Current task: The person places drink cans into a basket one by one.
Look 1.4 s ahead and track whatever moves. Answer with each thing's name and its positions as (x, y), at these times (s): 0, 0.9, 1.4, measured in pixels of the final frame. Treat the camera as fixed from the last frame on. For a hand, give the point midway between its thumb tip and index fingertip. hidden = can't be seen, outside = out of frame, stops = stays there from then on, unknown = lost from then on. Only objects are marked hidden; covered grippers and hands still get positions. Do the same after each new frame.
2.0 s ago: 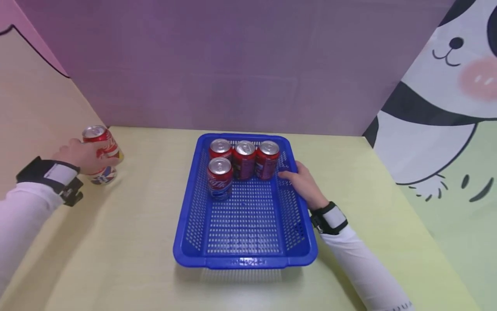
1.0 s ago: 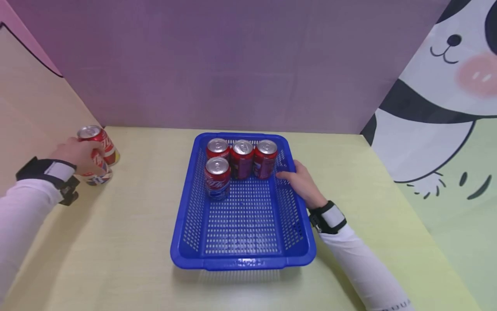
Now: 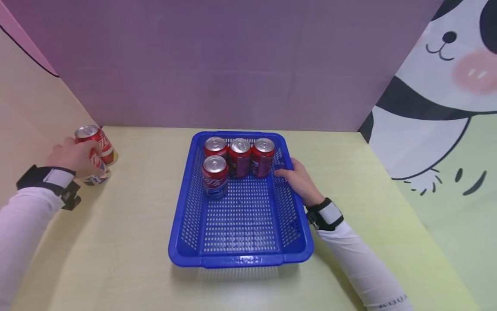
red cola can: (93, 168) (117, 149) (191, 133)
left hand: (105, 165) (127, 155) (201, 145)

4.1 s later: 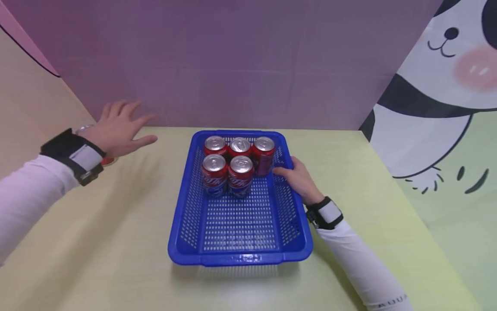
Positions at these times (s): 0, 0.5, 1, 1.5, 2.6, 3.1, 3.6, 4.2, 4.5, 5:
red cola can with yellow band: (99, 149) (99, 149) (99, 149) (99, 149) (107, 145) (107, 145) (97, 134) (156, 137) (192, 139) (247, 154)
left hand: (158, 127) (119, 129) (119, 128) (118, 132) (114, 145) (113, 144) (105, 136) (164, 143) (199, 145) (257, 156)

